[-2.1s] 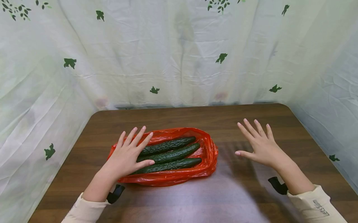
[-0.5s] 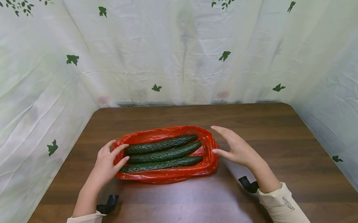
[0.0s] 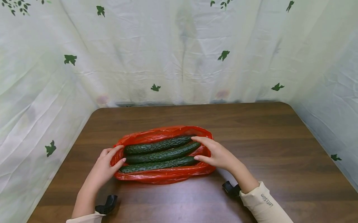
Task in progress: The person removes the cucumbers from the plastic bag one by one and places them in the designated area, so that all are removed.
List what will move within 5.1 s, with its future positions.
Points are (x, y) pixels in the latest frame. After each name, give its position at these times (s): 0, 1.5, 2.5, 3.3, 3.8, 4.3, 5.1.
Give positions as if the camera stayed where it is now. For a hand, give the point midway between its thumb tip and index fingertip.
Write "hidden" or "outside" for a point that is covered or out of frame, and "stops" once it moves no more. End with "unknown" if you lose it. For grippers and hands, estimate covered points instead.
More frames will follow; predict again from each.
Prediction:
green cucumber: (161, 165) (161, 165) (173, 159) (211, 133) (238, 128) (248, 131) (251, 130)
right hand: (188, 149) (181, 160) (195, 153) (237, 137) (261, 135) (268, 136) (270, 131)

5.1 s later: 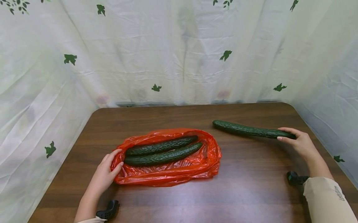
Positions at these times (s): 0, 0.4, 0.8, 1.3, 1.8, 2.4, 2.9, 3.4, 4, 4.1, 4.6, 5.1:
right hand: (273, 132) (271, 132) (270, 133) (269, 129) (260, 124) (229, 127) (196, 140) (187, 145) (186, 147) (185, 148) stops

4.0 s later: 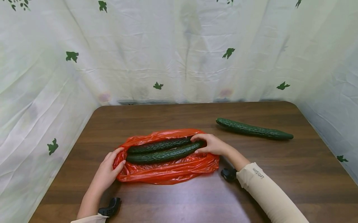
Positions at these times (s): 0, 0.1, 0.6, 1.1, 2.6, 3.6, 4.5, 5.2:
green cucumber: (166, 157) (166, 157) (166, 159) (166, 158) (206, 141) (253, 142) stops
right hand: (187, 145) (187, 146) (186, 150) (185, 148) (236, 141) (278, 147) (277, 146) (277, 143)

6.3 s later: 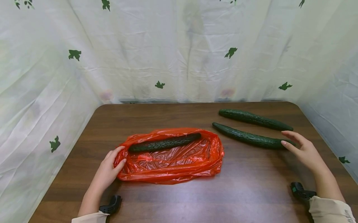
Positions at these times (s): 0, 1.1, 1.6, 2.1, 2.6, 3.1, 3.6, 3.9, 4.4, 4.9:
right hand: (276, 137) (219, 127) (190, 134) (183, 135) (185, 132) (185, 136) (184, 140) (183, 140) (184, 140) (189, 141)

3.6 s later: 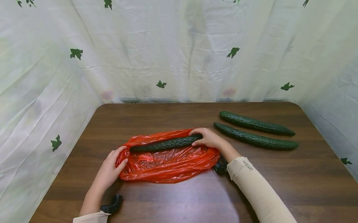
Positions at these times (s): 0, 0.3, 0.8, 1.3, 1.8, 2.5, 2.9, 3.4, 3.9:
green cucumber: (167, 144) (167, 145) (167, 146) (170, 147) (179, 147) (212, 141) (235, 140) (257, 145) (262, 149)
right hand: (185, 140) (184, 140) (185, 140) (190, 141) (203, 142) (240, 142) (264, 145) (285, 152) (288, 156)

